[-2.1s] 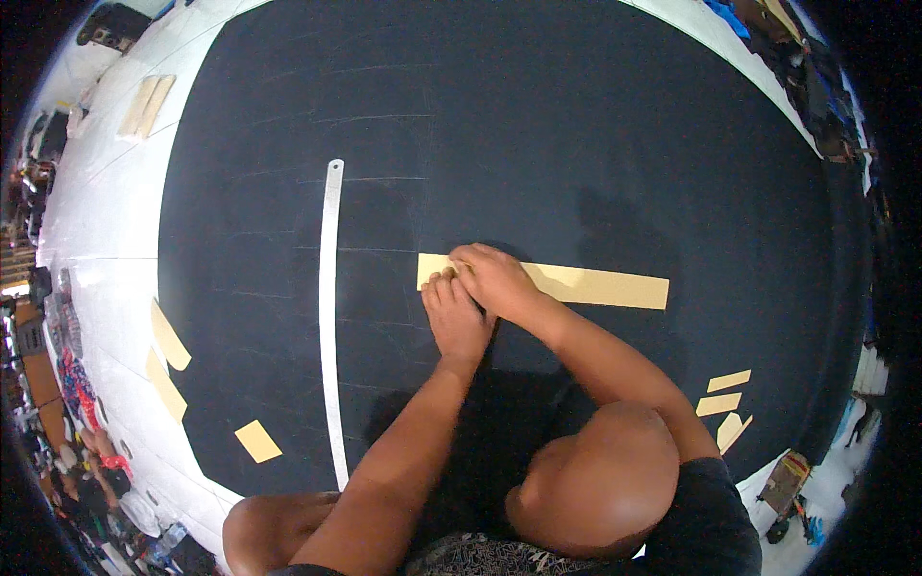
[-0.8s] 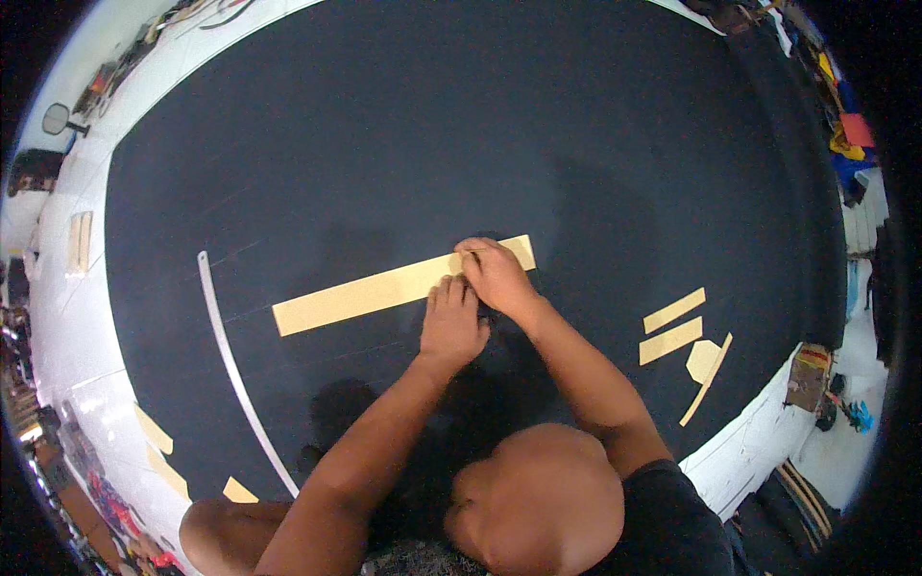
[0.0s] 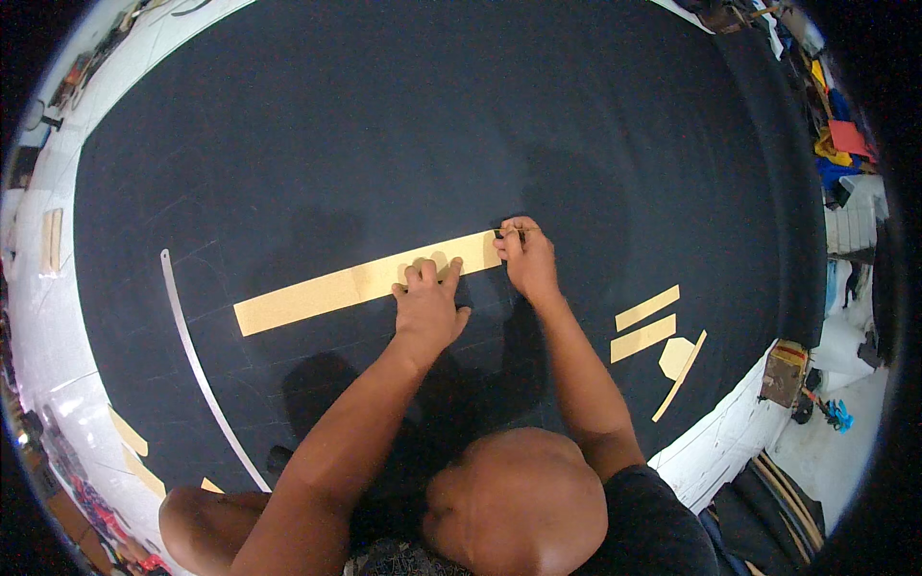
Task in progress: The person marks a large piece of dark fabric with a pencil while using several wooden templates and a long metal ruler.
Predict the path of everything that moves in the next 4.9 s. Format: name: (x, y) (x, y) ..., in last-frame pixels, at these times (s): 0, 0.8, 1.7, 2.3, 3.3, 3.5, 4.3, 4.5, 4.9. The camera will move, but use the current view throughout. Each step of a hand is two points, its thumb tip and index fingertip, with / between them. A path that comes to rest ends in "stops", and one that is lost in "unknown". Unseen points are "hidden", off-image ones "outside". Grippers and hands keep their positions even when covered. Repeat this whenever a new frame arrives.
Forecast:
long tan rectangular template strip: (369, 281) (369, 281) (354, 244) (360, 244) (365, 243) (365, 244) (366, 245) (370, 243) (360, 247)
thin yellow pencil: (509, 230) (510, 266) (446, 258) (455, 263) (475, 256) (477, 256) (477, 258) (475, 259) (468, 262)
left hand: (466, 312)/(455, 260) (466, 314)/(456, 260) (377, 298)/(355, 257) (378, 305)/(359, 261) (334, 297)/(297, 266) stops
right hand: (507, 226)/(503, 225) (507, 271)/(507, 260) (425, 273)/(433, 255) (433, 275)/(444, 263) (454, 267)/(462, 256) (456, 265)/(463, 256) (456, 267)/(465, 256) (454, 269)/(464, 257) (444, 272)/(457, 268)

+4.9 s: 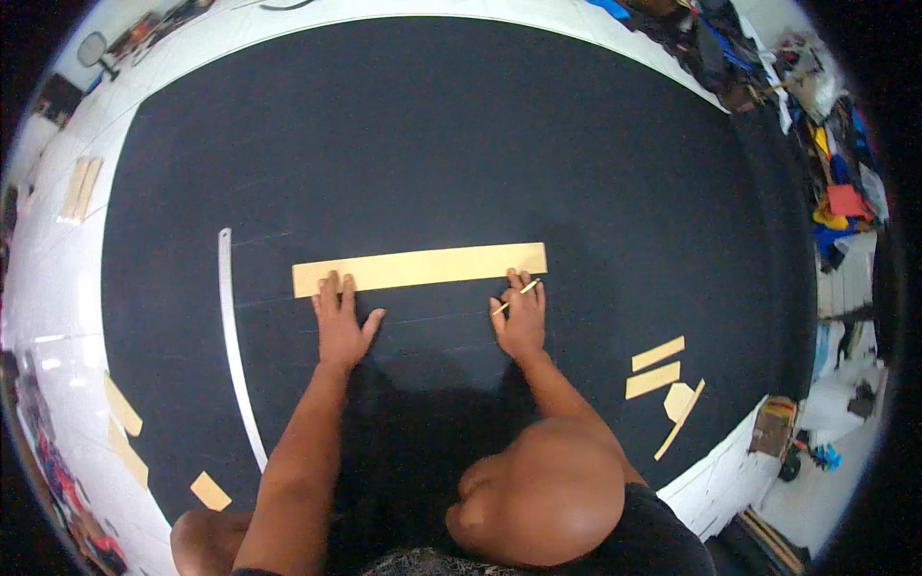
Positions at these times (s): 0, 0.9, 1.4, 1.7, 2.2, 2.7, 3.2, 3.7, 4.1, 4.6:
thin yellow pencil: (516, 297) (527, 284) (336, 261) (318, 261) (342, 263) (486, 257) (507, 256) (529, 253) (550, 253) (549, 255)
left hand: (380, 312)/(348, 275) (386, 308)/(370, 272) (394, 307)/(366, 272) (394, 308)/(371, 277) (394, 309)/(374, 276) (388, 312)/(371, 273) (430, 296)/(414, 261) (509, 312)/(504, 270) stops
right hand: (494, 303)/(505, 301) (501, 284)/(510, 271) (327, 260)/(327, 255) (312, 261)/(314, 257) (339, 262)/(340, 258) (474, 254)/(473, 251) (503, 252)/(501, 248) (527, 249)/(523, 248) (550, 248)/(547, 249) (549, 256)/(547, 251)

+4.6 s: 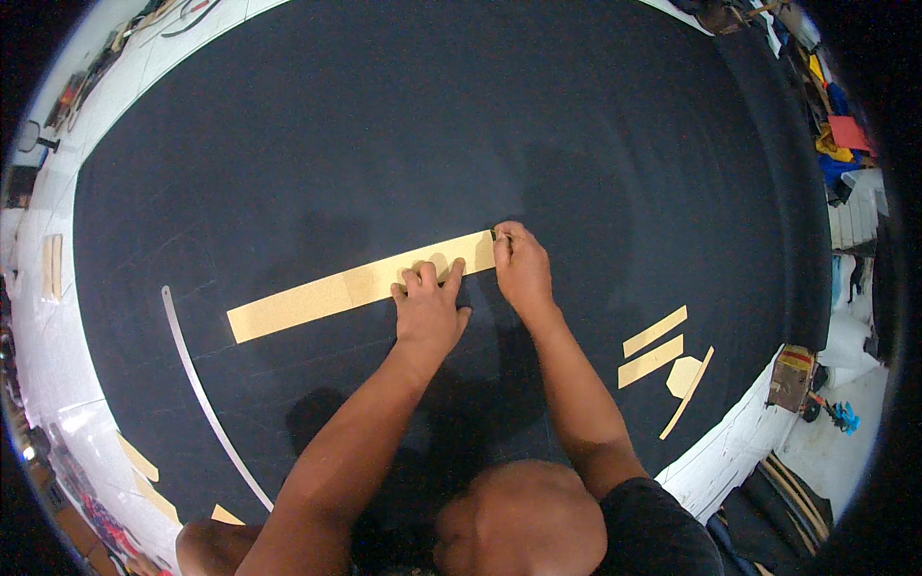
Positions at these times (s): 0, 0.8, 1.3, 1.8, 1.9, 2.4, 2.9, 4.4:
long tan rectangular template strip: (359, 285) (361, 280) (352, 243) (350, 247) (350, 247) (350, 247) (350, 247) (353, 253)
thin yellow pencil: (501, 236) (422, 334) (452, 365) (499, 395) (495, 387) (494, 332) (458, 271) (465, 242)
left hand: (465, 313)/(457, 261) (375, 331)/(354, 291) (355, 311)/(337, 271) (339, 360)/(320, 325) (342, 362)/(321, 327) (346, 372)/(323, 327) (349, 355)/(322, 312) (328, 309)/(290, 276)
right hand: (501, 238)/(499, 230) (412, 340)/(410, 329) (434, 374)/(438, 366) (481, 402)/(490, 396) (478, 393)/(488, 389) (475, 340)/(485, 332) (437, 287)/(446, 267) (452, 260)/(453, 242)

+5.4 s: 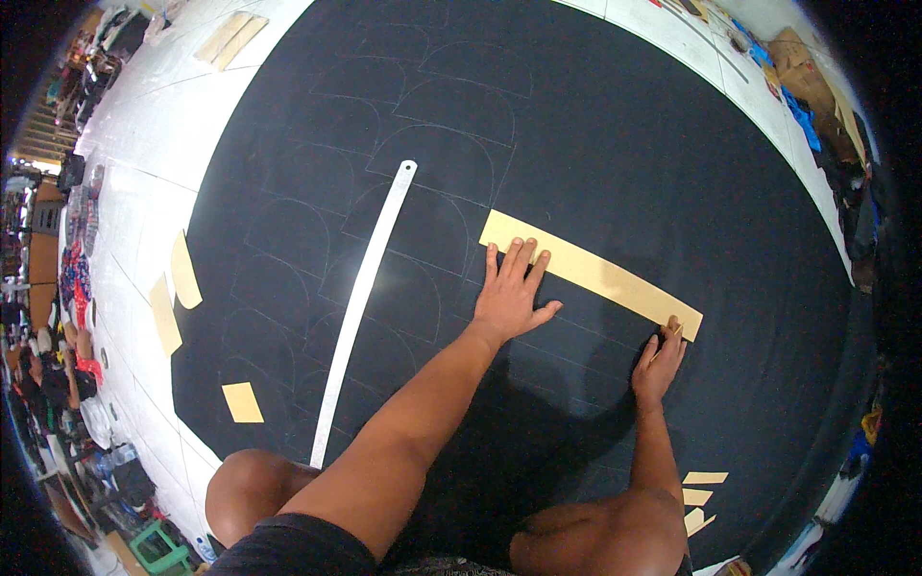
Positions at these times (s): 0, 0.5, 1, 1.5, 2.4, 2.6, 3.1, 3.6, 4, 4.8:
thin yellow pencil: (670, 334) (666, 332) (665, 329) (591, 242) (531, 225) (589, 250) (656, 290) (654, 286) (698, 317) (703, 324)
left hand: (559, 305)/(545, 252) (547, 301)/(548, 248) (546, 298)/(551, 255) (552, 313)/(554, 260) (549, 316)/(550, 262) (554, 315)/(558, 261) (556, 310)/(548, 256) (630, 357)/(643, 320) (643, 365)/(660, 318) (642, 363)/(660, 316)
right hand: (657, 339)/(664, 327) (649, 337)/(658, 324) (645, 336)/(656, 322) (581, 237)/(576, 224) (524, 219)/(525, 218) (581, 248)/(580, 246) (653, 285)/(651, 285) (651, 284)/(646, 281) (695, 312)/(691, 311) (701, 320)/(700, 319)

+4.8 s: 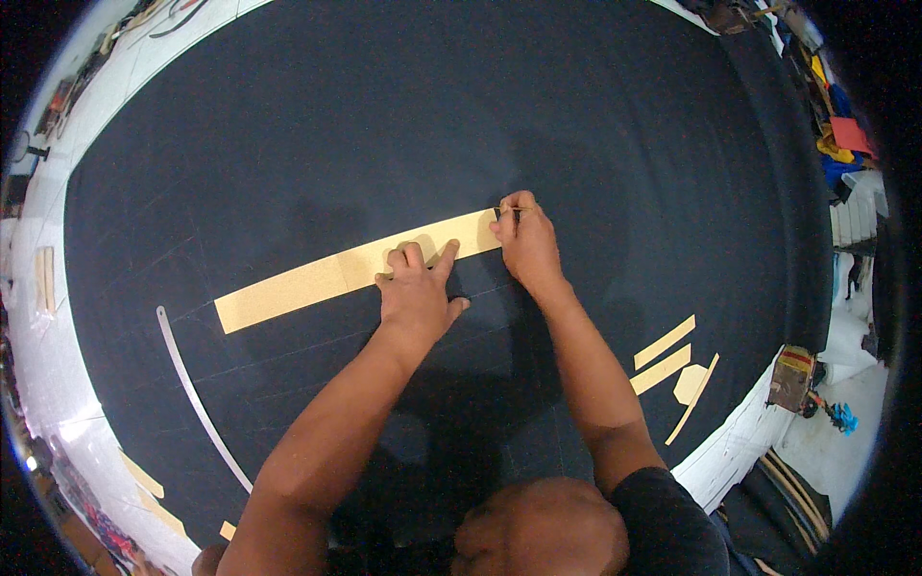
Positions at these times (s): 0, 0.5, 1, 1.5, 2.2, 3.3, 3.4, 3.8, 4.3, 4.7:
long tan rectangular template strip: (357, 268) (357, 268) (348, 232) (350, 225) (348, 227) (347, 227) (353, 223) (340, 227) stops
thin yellow pencil: (516, 209) (544, 235) (438, 248) (445, 247) (465, 241) (472, 237) (476, 239) (456, 238) (453, 240) (461, 233)
left hand: (465, 305)/(451, 243) (451, 299)/(429, 249) (383, 288)/(360, 243) (386, 285)/(360, 239) (295, 283)/(263, 257) (300, 283)/(265, 260) (303, 281)/(269, 255) (287, 286)/(257, 262) (282, 283)/(254, 263) (307, 250)/(254, 255)
right hand: (509, 207)/(510, 205) (539, 246)/(536, 233) (419, 259)/(424, 233) (425, 255)/(432, 226) (447, 247)/(449, 221) (457, 244)/(456, 218) (458, 244)/(458, 218) (435, 248)/(438, 221) (434, 246)/(438, 221) (440, 243)/(444, 215)

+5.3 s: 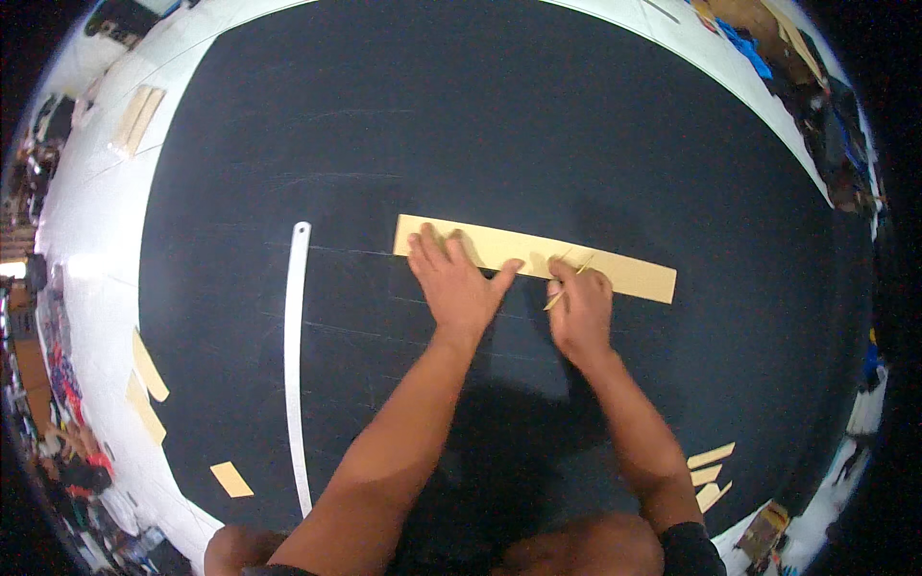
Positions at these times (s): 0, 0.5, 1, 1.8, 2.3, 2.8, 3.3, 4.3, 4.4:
thin yellow pencil: (569, 282) (433, 210) (428, 215) (643, 265) (628, 257) (668, 268) (676, 276) (659, 347) (641, 345)
left hand: (514, 262)/(452, 230) (503, 258)/(446, 219) (499, 255)/(447, 222) (503, 265)/(443, 234) (601, 319)/(609, 292) (614, 327)/(633, 283) (613, 325)/(632, 282) (556, 298)/(554, 258) (552, 295)/(550, 252)
right hand: (547, 289)/(552, 264) (422, 210)/(418, 203) (423, 214)/(421, 210) (636, 261)/(630, 258) (625, 258)/(618, 252) (665, 264)/(659, 261) (671, 273)/(667, 267) (651, 341)/(653, 328) (631, 343)/(633, 330)

